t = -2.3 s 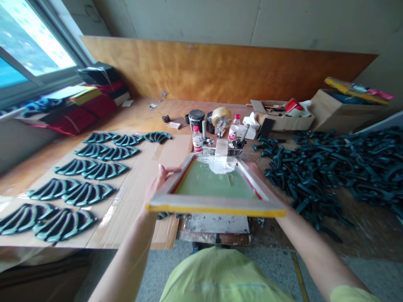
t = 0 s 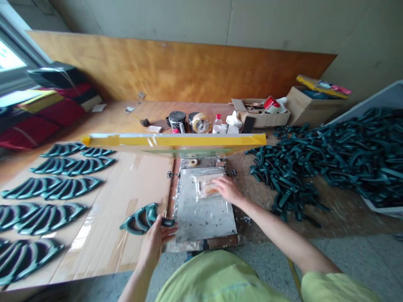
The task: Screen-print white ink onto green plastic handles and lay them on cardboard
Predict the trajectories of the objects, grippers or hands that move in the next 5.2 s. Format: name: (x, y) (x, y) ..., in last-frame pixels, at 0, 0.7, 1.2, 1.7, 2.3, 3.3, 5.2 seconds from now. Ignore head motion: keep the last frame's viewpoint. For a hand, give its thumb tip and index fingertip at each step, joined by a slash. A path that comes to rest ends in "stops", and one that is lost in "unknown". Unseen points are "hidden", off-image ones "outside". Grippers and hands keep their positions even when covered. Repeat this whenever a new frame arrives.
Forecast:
screen-printing frame with yellow edge: (179, 145) (179, 145) (190, 146) (192, 204) (198, 204) hidden (206, 141)
small squeegee: hidden hidden hidden (205, 155) (210, 184) (204, 150) (204, 150)
green plastic handle: (164, 221) (137, 232) (109, 243) stops
green plastic handle: hidden (245, 171) (204, 186) hidden hidden hidden (116, 246)
right hand: (219, 189)/(215, 185) (243, 174)/(246, 169) (205, 191)/(201, 186) (226, 169)/(222, 171) (214, 187)/(211, 190) (221, 155)/(221, 150) (223, 187)/(216, 185)

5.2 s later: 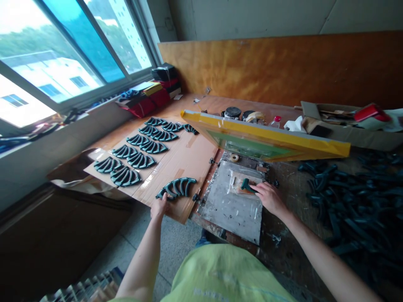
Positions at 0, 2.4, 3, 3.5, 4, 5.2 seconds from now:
screen-printing frame with yellow edge: (255, 140) (235, 178) (231, 199) (231, 198) (231, 195) (211, 138)
small squeegee: (250, 148) (250, 148) (242, 171) (240, 181) (248, 152) (248, 152)
green plastic handle: (164, 195) (177, 135) stops
left hand: (167, 192)/(167, 197) (195, 149)/(206, 155) (206, 183)/(207, 178) (206, 183)/(206, 179) (196, 165)/(204, 170) unknown
right hand: (258, 192)/(251, 187) (272, 174)/(269, 169) (246, 175)/(243, 176) (247, 184)/(241, 185) (260, 150)/(262, 140) (320, 208)/(324, 209)

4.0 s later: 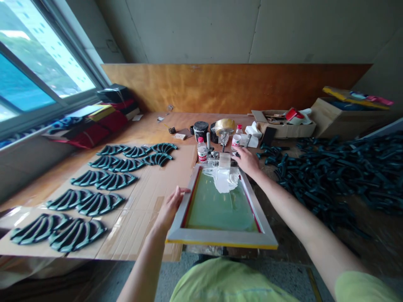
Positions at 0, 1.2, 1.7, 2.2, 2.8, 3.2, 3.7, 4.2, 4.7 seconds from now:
screen-printing frame with yellow edge: (220, 206) (187, 155) (209, 154) (218, 203) (218, 208) (219, 208) (221, 197) (225, 152) (225, 152)
small squeegee: (225, 161) (225, 161) (225, 161) (225, 161) (228, 189) (228, 193) (226, 160) stops
green plastic handle: hidden (291, 189) (228, 189) hidden hidden hidden hidden (221, 188) (197, 202)
right hand: (235, 157)/(234, 148) (289, 191)/(291, 190) (235, 192)/(231, 189) (245, 176)/(241, 174) (233, 189)/(229, 192) (231, 194)/(226, 195) (240, 156)/(240, 148) (227, 197)/(227, 195) (300, 194)/(297, 194)

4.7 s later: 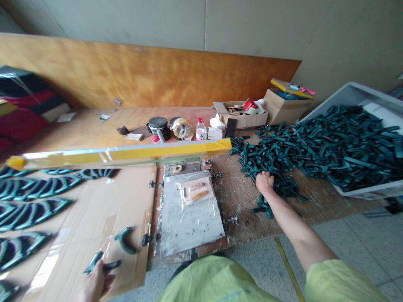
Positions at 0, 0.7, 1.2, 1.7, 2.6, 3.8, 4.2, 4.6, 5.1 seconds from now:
screen-printing frame with yellow edge: (139, 157) (139, 157) (161, 219) (174, 216) (165, 221) (144, 157) (144, 157) (156, 156) (178, 215)
small squeegee: (187, 158) (187, 158) (187, 158) (189, 182) (187, 160) hidden hidden hidden (188, 163)
green plastic handle: (156, 212) (101, 259) stops
green plastic handle: (263, 175) (193, 189) hidden hidden hidden hidden (98, 268) stops
green plastic handle: hidden hidden hidden hidden hidden (262, 209) (213, 182) (189, 192) hidden
right hand: (259, 178)/(257, 178) (196, 193)/(193, 192) (206, 179)/(202, 176) (193, 183)/(190, 185) (190, 162)/(185, 147) (259, 198)/(254, 197) (215, 186)/(211, 179) (191, 196)/(188, 194) (200, 166)/(197, 158)

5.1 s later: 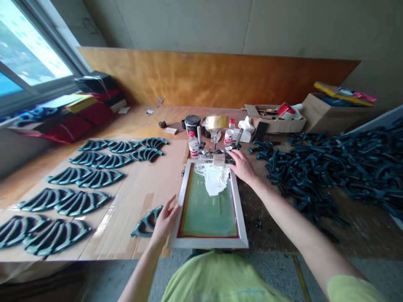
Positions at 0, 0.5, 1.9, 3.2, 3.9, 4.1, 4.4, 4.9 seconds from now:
screen-printing frame with yellow edge: (210, 204) (209, 203) (207, 146) (207, 146) (213, 169) (210, 202) stops
small squeegee: (219, 160) (221, 186) hidden hidden (218, 153) (218, 153) (217, 165) (218, 179)
green plastic handle: hidden hidden (217, 187) hidden hidden (133, 240) stops
left hand: (180, 205)/(177, 197) (182, 206)/(180, 201) (184, 175)/(190, 176) unknown
right hand: (230, 165)/(228, 156) (226, 187)/(220, 191) (222, 188)/(223, 187) unknown

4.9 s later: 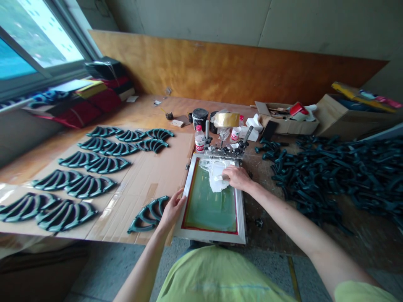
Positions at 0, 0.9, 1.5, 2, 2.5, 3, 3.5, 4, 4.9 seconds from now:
screen-printing frame with yellow edge: (213, 198) (223, 157) (231, 146) (231, 146) (231, 146) (231, 146) (231, 146) (231, 146) (216, 191)
small squeegee: (224, 175) (225, 146) stops
green plastic handle: (163, 205) (163, 205) (163, 205) (163, 205) (163, 205) (162, 203) (160, 168) (154, 156) (155, 157)
green plastic handle: (155, 210) (155, 210) (155, 210) (155, 210) (155, 210) (153, 209) (150, 166) (145, 155) (148, 157)
green plastic handle: (147, 216) (147, 216) (147, 216) (147, 216) (147, 216) (145, 216) (145, 167) (140, 155) (142, 158)
green plastic handle: (137, 226) (137, 226) (137, 226) (137, 226) (137, 226) (137, 226) (140, 168) (135, 156) (135, 158)
green plastic handle: hidden (224, 183) (185, 205) (128, 240) (130, 238) (129, 238) (135, 169) (129, 159) (129, 159)
green plastic handle: hidden hidden hidden (285, 187) (243, 181) (220, 183) (220, 184) (221, 183) hidden
left hand: (186, 197)/(184, 190) (168, 147)/(183, 152) (190, 207)/(195, 211) (134, 237)/(147, 235) (140, 230)/(143, 239) (165, 208)/(153, 216) (159, 177)/(153, 172) (153, 163)/(146, 159) (173, 170)/(182, 172)
right hand: (227, 180)/(224, 182) (238, 168)/(239, 166) (227, 198)/(225, 198) (280, 190)/(284, 193) (243, 184)/(244, 182) (224, 186)/(222, 186) stops

